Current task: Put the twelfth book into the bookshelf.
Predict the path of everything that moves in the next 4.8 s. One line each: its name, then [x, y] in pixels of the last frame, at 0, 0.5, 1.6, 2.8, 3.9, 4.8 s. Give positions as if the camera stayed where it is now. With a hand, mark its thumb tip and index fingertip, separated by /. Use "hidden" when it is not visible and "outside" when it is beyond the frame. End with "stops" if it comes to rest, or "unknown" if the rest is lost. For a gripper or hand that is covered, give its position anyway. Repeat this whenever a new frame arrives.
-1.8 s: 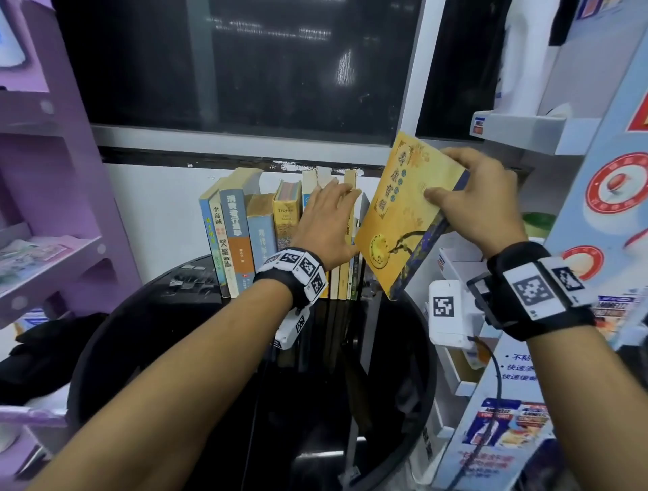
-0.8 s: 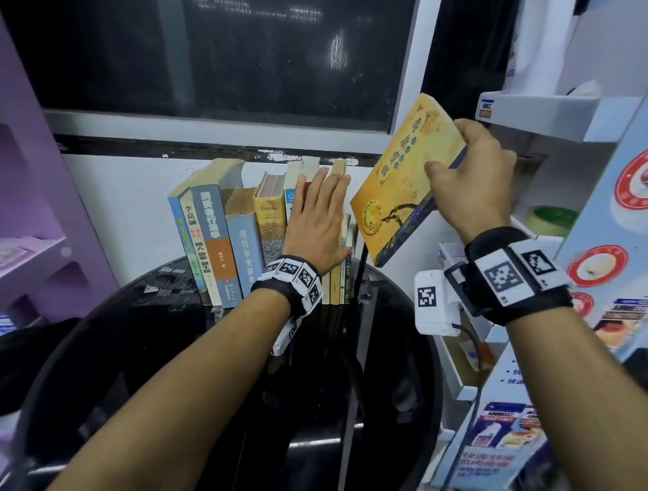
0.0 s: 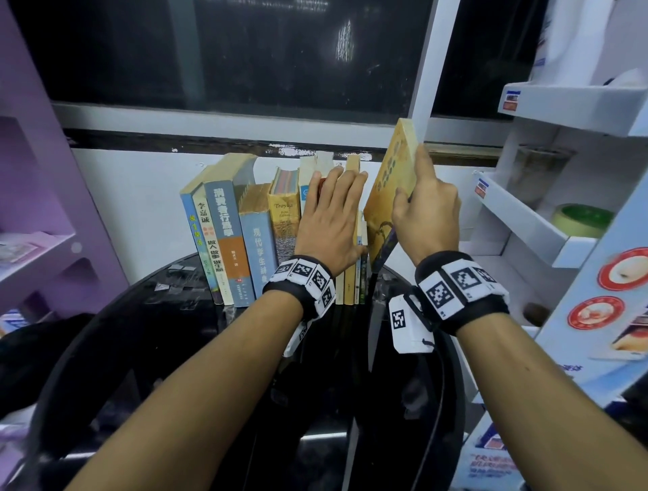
yellow book with dark blue spine: [390, 194] [382, 221] [374, 236] [372, 243] [375, 237] [376, 235]
left hand: [368, 247]/[357, 176] [367, 244]/[358, 171] [366, 241]/[357, 173] [365, 241]/[355, 173] [364, 241]/[357, 173] [322, 222]/[314, 163]
right hand: [407, 187]/[424, 142] [386, 205]/[392, 170] [369, 212]/[368, 192] [364, 222]/[371, 190] [365, 243]/[370, 187] [358, 242]/[376, 199]

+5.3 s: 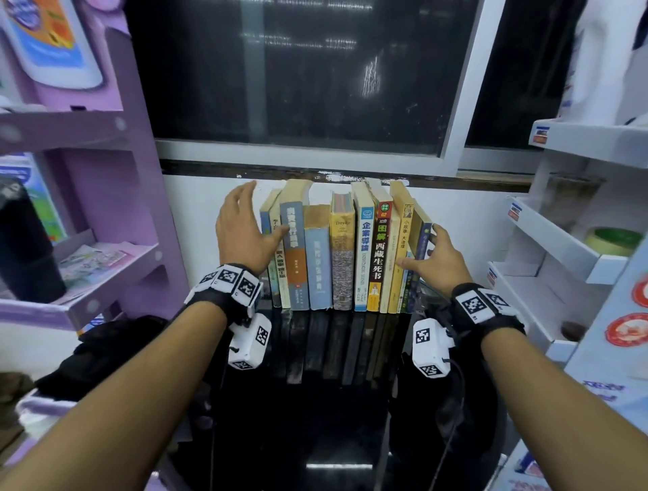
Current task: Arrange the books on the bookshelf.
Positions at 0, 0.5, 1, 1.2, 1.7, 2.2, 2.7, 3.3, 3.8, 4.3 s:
left hand: [286, 223]/[251, 182] [268, 234]/[241, 211] [284, 229]/[279, 215] [287, 227]/[282, 214] [299, 224]/[291, 212] [291, 227]/[285, 216] [292, 227]/[285, 218] [290, 229]/[281, 214] [277, 210]/[270, 185] [282, 198]/[283, 178]
right hand: [398, 259]/[424, 228] [391, 247]/[418, 223] [394, 252]/[417, 222] [396, 252]/[416, 223] [404, 252]/[424, 224] [400, 252]/[415, 221] [401, 253]/[417, 221] [409, 247]/[423, 226] [350, 244]/[347, 209] [289, 296]/[270, 264]

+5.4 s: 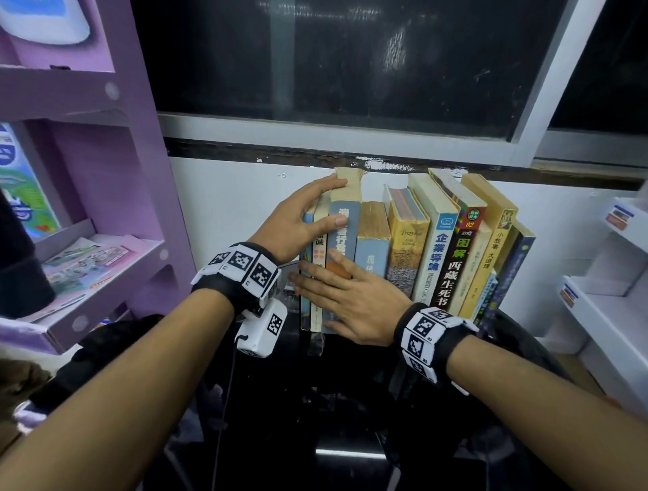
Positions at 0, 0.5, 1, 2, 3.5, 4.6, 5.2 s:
left hand: [347, 216]/[346, 183] [343, 214]/[343, 181] [344, 215]/[343, 183] [403, 228]/[398, 196] [395, 228]/[395, 204] [460, 226]/[466, 186] [458, 224]/[464, 184]
right hand: [324, 322]/[299, 279] [326, 315]/[297, 277] [327, 317]/[299, 278] [371, 330]/[345, 287] [364, 325]/[340, 282] [407, 313]/[387, 270] [402, 305]/[383, 267]

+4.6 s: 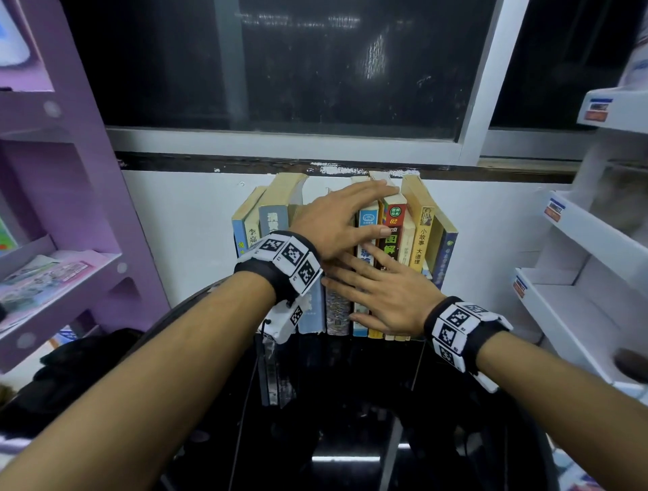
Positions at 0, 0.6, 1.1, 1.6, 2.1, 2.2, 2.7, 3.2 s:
left hand: [388, 226]/[394, 187] [386, 224]/[392, 185] [393, 224]/[397, 185] [436, 229]/[440, 190] [433, 230]/[440, 186] [432, 230]/[439, 187] [433, 231]/[439, 188] [430, 223]/[435, 191]
right hand: [350, 312]/[328, 272] [347, 305]/[326, 269] [362, 320]/[338, 281] [388, 338]/[362, 297] [387, 336]/[362, 293] [387, 335]/[362, 293] [388, 335]/[362, 292] [393, 333]/[363, 296]

